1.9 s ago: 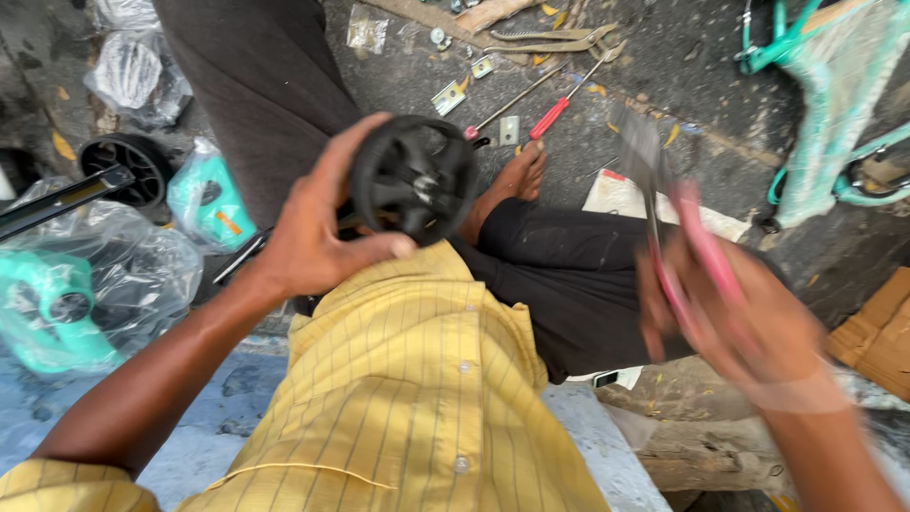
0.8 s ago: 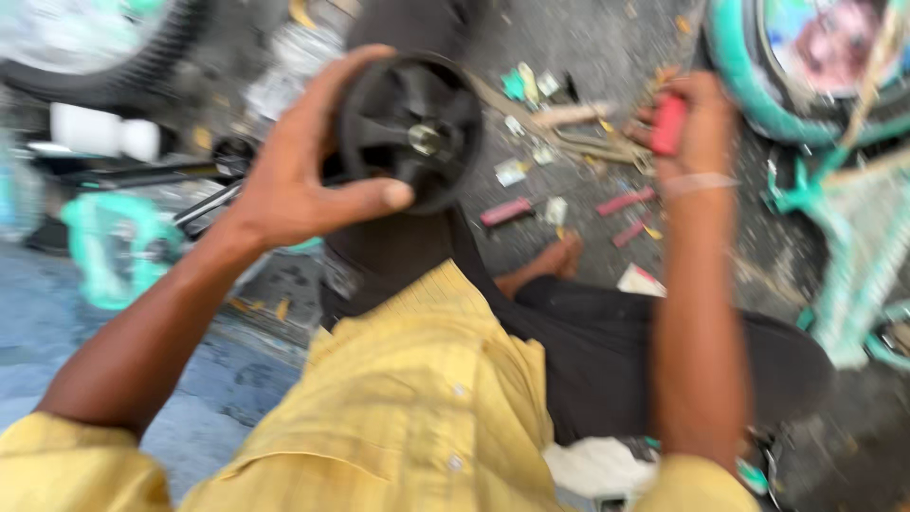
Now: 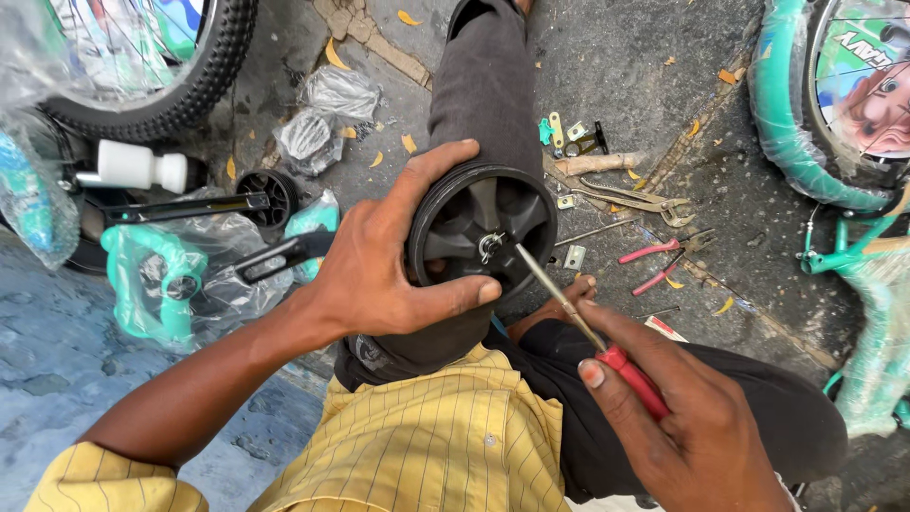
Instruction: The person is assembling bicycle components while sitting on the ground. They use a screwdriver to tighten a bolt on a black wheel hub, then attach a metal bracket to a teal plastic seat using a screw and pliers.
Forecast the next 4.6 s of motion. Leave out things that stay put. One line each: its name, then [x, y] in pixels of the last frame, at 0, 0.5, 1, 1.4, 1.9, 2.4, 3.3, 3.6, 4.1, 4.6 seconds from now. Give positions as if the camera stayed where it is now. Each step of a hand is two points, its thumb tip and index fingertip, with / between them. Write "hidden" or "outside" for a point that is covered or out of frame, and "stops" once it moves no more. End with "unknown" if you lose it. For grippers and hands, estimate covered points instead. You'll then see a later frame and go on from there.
black training wheel with bracket: [483, 235] [491, 220] [502, 227] [509, 236] [510, 239] [508, 239] [496, 235] [495, 247] [505, 222] [504, 235]
red-handled screwdriver: [597, 341] [624, 349] [610, 282] [615, 323] [595, 332] [582, 333] [551, 274] [573, 274] [635, 254] [652, 257]
left hand: [488, 292]/[470, 142] [494, 280]/[509, 122] [497, 282]/[514, 136] [503, 289]/[523, 141] [507, 290]/[525, 146] [505, 289]/[517, 149] [483, 283]/[513, 150] [484, 288]/[524, 149] [486, 266]/[530, 135] [486, 284]/[524, 146]
right hand: [594, 373]/[598, 306] [620, 376]/[623, 324] [637, 363]/[638, 297] [617, 354]/[603, 310] [599, 376]/[581, 315] [584, 370]/[568, 314] [582, 334]/[571, 280] [636, 338]/[606, 274] [683, 336]/[632, 255] [673, 289]/[643, 239]

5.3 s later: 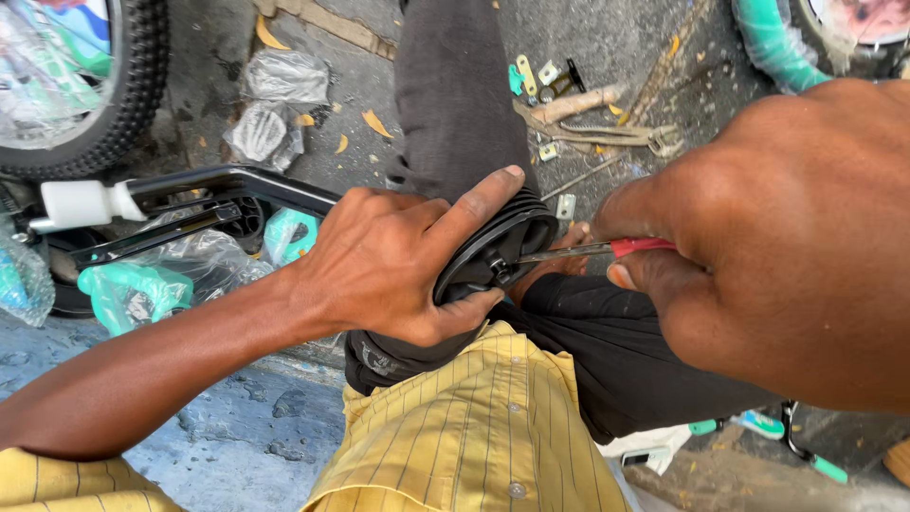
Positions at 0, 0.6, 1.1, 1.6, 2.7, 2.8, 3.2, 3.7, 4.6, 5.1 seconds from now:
black training wheel with bracket: [495, 253] [513, 269] [511, 232] [519, 240] [517, 245] [509, 237] [507, 235] [501, 242] [506, 256] [517, 249]
red-handled screwdriver: [604, 249] [598, 276] [624, 326] [576, 302] [586, 249] [588, 267] [560, 296] [556, 302] [582, 271] [673, 179]
left hand: [488, 295]/[506, 162] [497, 302]/[522, 176] [510, 279]/[506, 136] [514, 283]/[508, 145] [507, 282]/[529, 153] [502, 283]/[514, 148] [505, 281]/[505, 149] [498, 286]/[500, 152] [499, 295]/[517, 172] [506, 295]/[515, 161]
right hand: [658, 266]/[628, 248] [658, 292]/[616, 269] [639, 360]/[652, 320] [602, 359]/[604, 317] [639, 259]/[593, 225] [620, 279]/[596, 242] [583, 337]/[597, 305] [572, 340]/[587, 311] [630, 282]/[587, 262] [659, 216]/[667, 197]

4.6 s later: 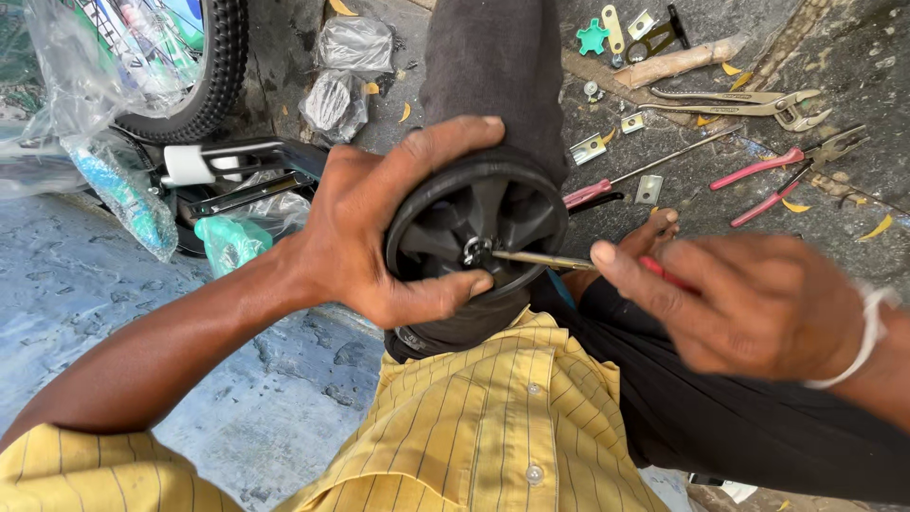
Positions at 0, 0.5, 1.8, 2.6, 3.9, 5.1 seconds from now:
black training wheel with bracket: [476, 230] [489, 223] [515, 216] [504, 245] [501, 234] [501, 259]
red-handled screwdriver: [594, 265] [775, 166] [604, 305] [648, 281] [561, 325] [602, 332]
left hand: [472, 275]/[488, 132] [479, 276]/[485, 120] [514, 269]/[523, 111] [491, 286]/[528, 129] [497, 287]/[514, 124] [477, 300]/[530, 163]
right hand: [656, 284]/[597, 254] [712, 211]/[727, 189] [620, 337]/[616, 288] [688, 291]/[637, 257] [585, 371]/[599, 329] [678, 340]/[628, 312]

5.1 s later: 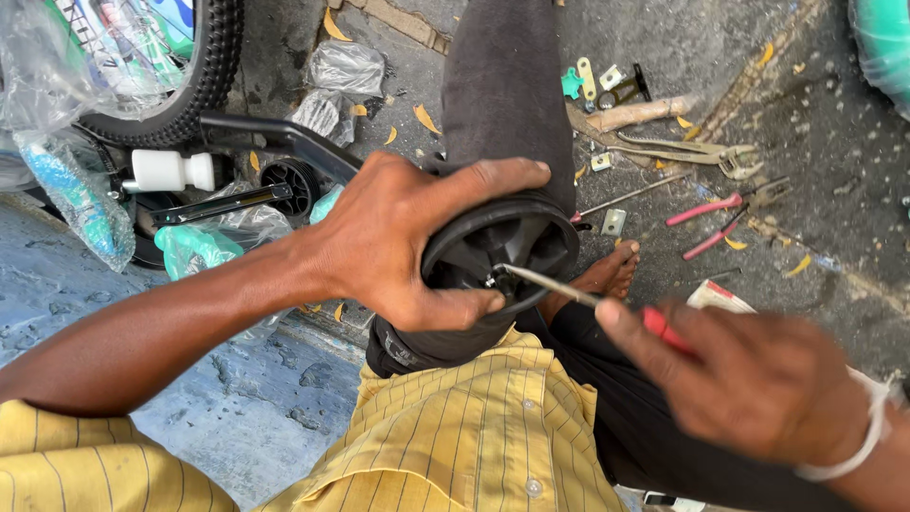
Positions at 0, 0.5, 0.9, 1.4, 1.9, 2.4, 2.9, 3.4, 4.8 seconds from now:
black training wheel with bracket: [500, 256] [483, 169] outside outside [870, 83] outside outside outside outside
red-handled screwdriver: [604, 306] [716, 205] [671, 245] stops
teal star-shaped hub cap: [572, 82] [572, 82] [572, 82] [641, 67] hidden outside outside hidden outside
left hand: [475, 294]/[532, 171] [484, 231]/[519, 91] outside outside [858, 59]/[809, 60] [881, 144]/[873, 9] [871, 210]/outside [823, 250]/[887, 15] [817, 246]/outside
right hand: [649, 341]/[608, 313] [700, 213]/[711, 213] [579, 159]/[589, 135] [802, 41]/[834, 11] [902, 134]/outside outside outside outside outside

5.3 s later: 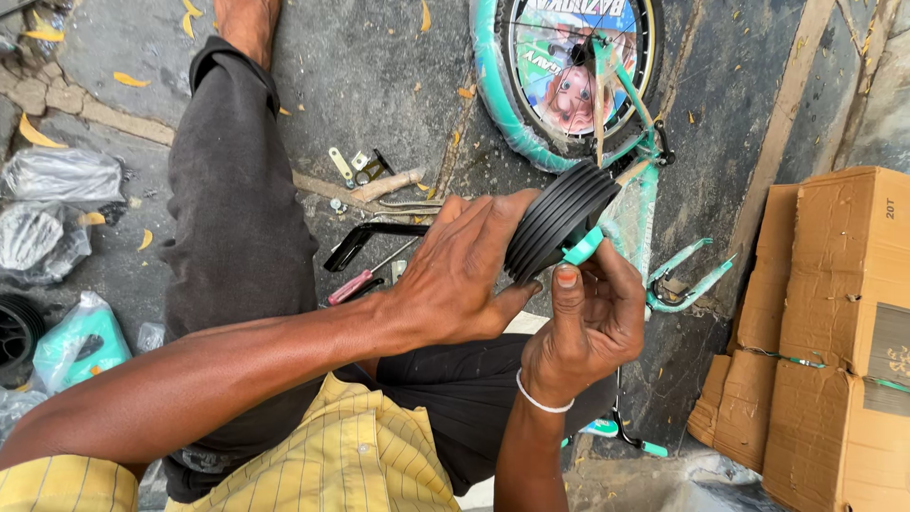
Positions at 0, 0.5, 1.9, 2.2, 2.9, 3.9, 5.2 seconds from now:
black training wheel with bracket: [562, 222] [572, 236] [273, 100] [29, 254] outside [78, 170] [78, 170]
teal star-shaped hub cap: [583, 246] [585, 258] hidden hidden outside outside hidden
teal and black car-shaped basket: outside outside outside outside outside outside [341, 115]
left hand: [530, 289]/[537, 197] [528, 294]/[546, 208] [555, 328]/[530, 202] outside [33, 326]/[7, 331] outside [64, 306]/[36, 234]

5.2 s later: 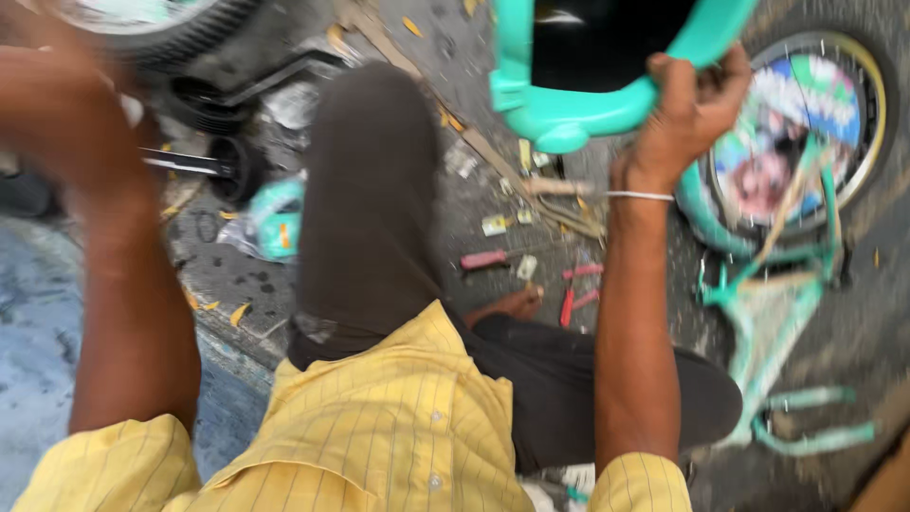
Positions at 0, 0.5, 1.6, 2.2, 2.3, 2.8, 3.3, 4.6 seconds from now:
teal and black car-shaped basket: [619, 50] [502, 92] [508, 86] stops
small silver bolt with nut: hidden [532, 174] hidden [637, 198] [650, 209] [663, 222] [650, 219] [633, 209]
left hand: [360, 79]/[386, 11] [493, 133]/[491, 129] [497, 189]/[482, 169] [632, 203]/[639, 195] [645, 213]/[647, 203] [646, 224]/[653, 215] [644, 222]/[650, 215] [628, 195]/[624, 197]
right hand: [678, 59]/[714, 36] [574, 202]/[573, 203] [511, 188]/[512, 187] [638, 207]/[631, 199] [651, 218]/[646, 210] [653, 226]/[642, 218] [652, 220]/[641, 210] [613, 210]/[635, 195]

